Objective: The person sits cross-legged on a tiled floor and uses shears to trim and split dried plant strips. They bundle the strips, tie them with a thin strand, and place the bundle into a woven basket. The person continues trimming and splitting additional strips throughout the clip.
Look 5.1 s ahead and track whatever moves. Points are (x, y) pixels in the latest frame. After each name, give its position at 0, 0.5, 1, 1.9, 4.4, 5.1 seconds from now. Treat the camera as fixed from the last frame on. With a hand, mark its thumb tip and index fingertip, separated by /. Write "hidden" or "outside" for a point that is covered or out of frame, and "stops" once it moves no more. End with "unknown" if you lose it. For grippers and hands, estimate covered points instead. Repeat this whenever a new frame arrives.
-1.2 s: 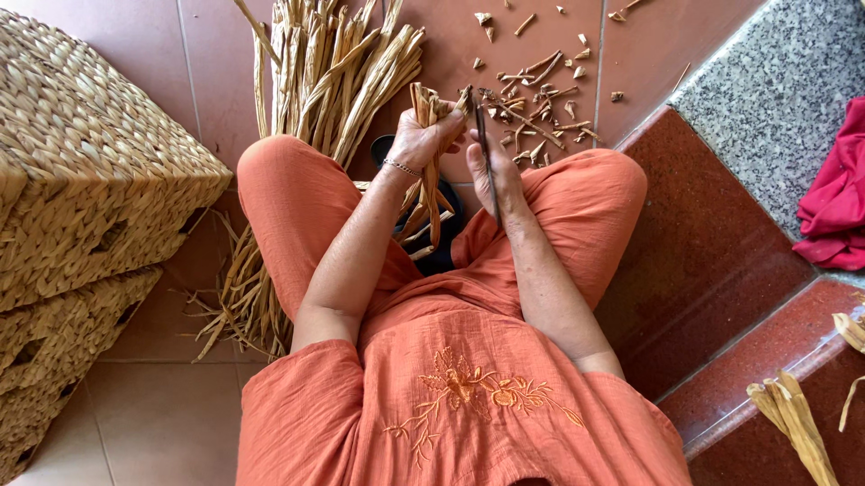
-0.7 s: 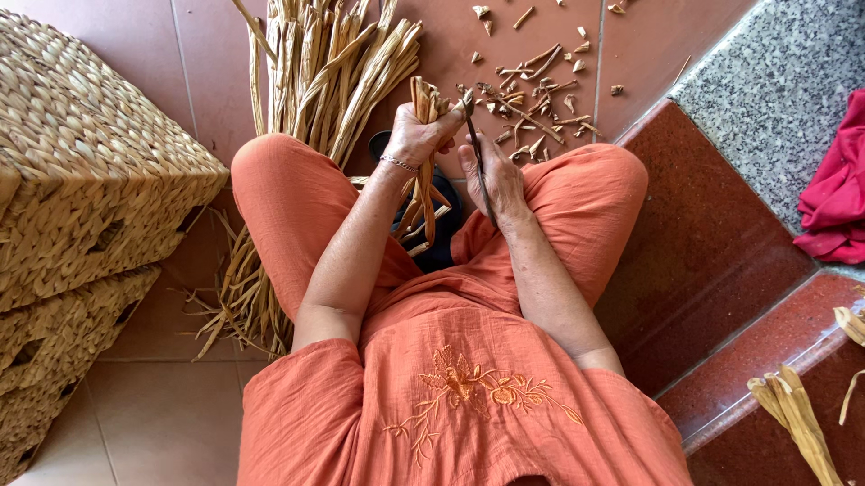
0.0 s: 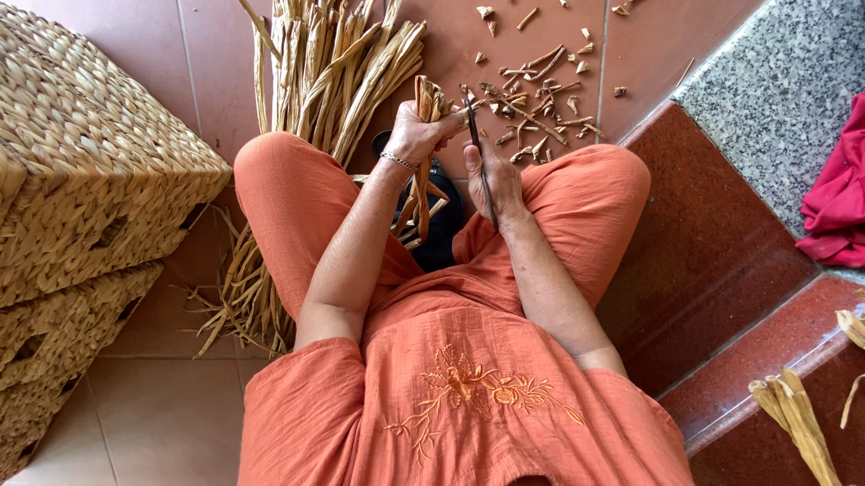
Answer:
small bundle of dried plant strips: (424, 151) (428, 153) (431, 155) (423, 154) (522, 1) (417, 46)
large pile of dried plant strips: (308, 116) (308, 116) (308, 116) (308, 116) (308, 116) (300, 191)
left hand: (462, 115)/(456, 122) (467, 118)/(462, 128) (473, 126)/(461, 135) (461, 119)/(456, 121) (489, 139)/outside (291, 237)/(267, 207)
right hand: (471, 147)/(468, 144) (475, 139)/(473, 151) (487, 132)/(466, 157) (477, 144)/(462, 159) (377, 80)/(386, 24) outside

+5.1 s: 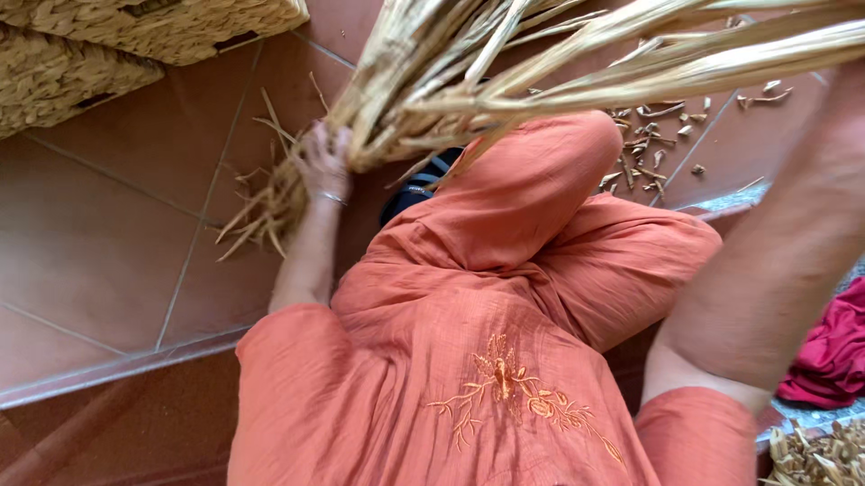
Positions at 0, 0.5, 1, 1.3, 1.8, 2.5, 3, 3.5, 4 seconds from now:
small bundle of dried plant strips: (649, 68) (845, 74) (689, 194) (665, 258) (643, 285) (623, 371) (635, 273) (635, 283) (649, 291)
large pile of dried plant strips: (368, 101) (345, 52) (440, 65) stops
left hand: (335, 144)/(334, 101) (384, 135)/(372, 111) (712, 104)/(717, 105) (670, 90)/(663, 78) outside outside (570, 227)/(597, 215) (549, 224)/(560, 209) (691, 272)/(691, 263)
right hand: outside outside (785, 282)/(773, 285) (771, 395)/(733, 392) (791, 474)/(756, 463) (800, 404)/(790, 393) (748, 283)/(760, 253) (753, 310)/(757, 281) (714, 290)/(707, 269)

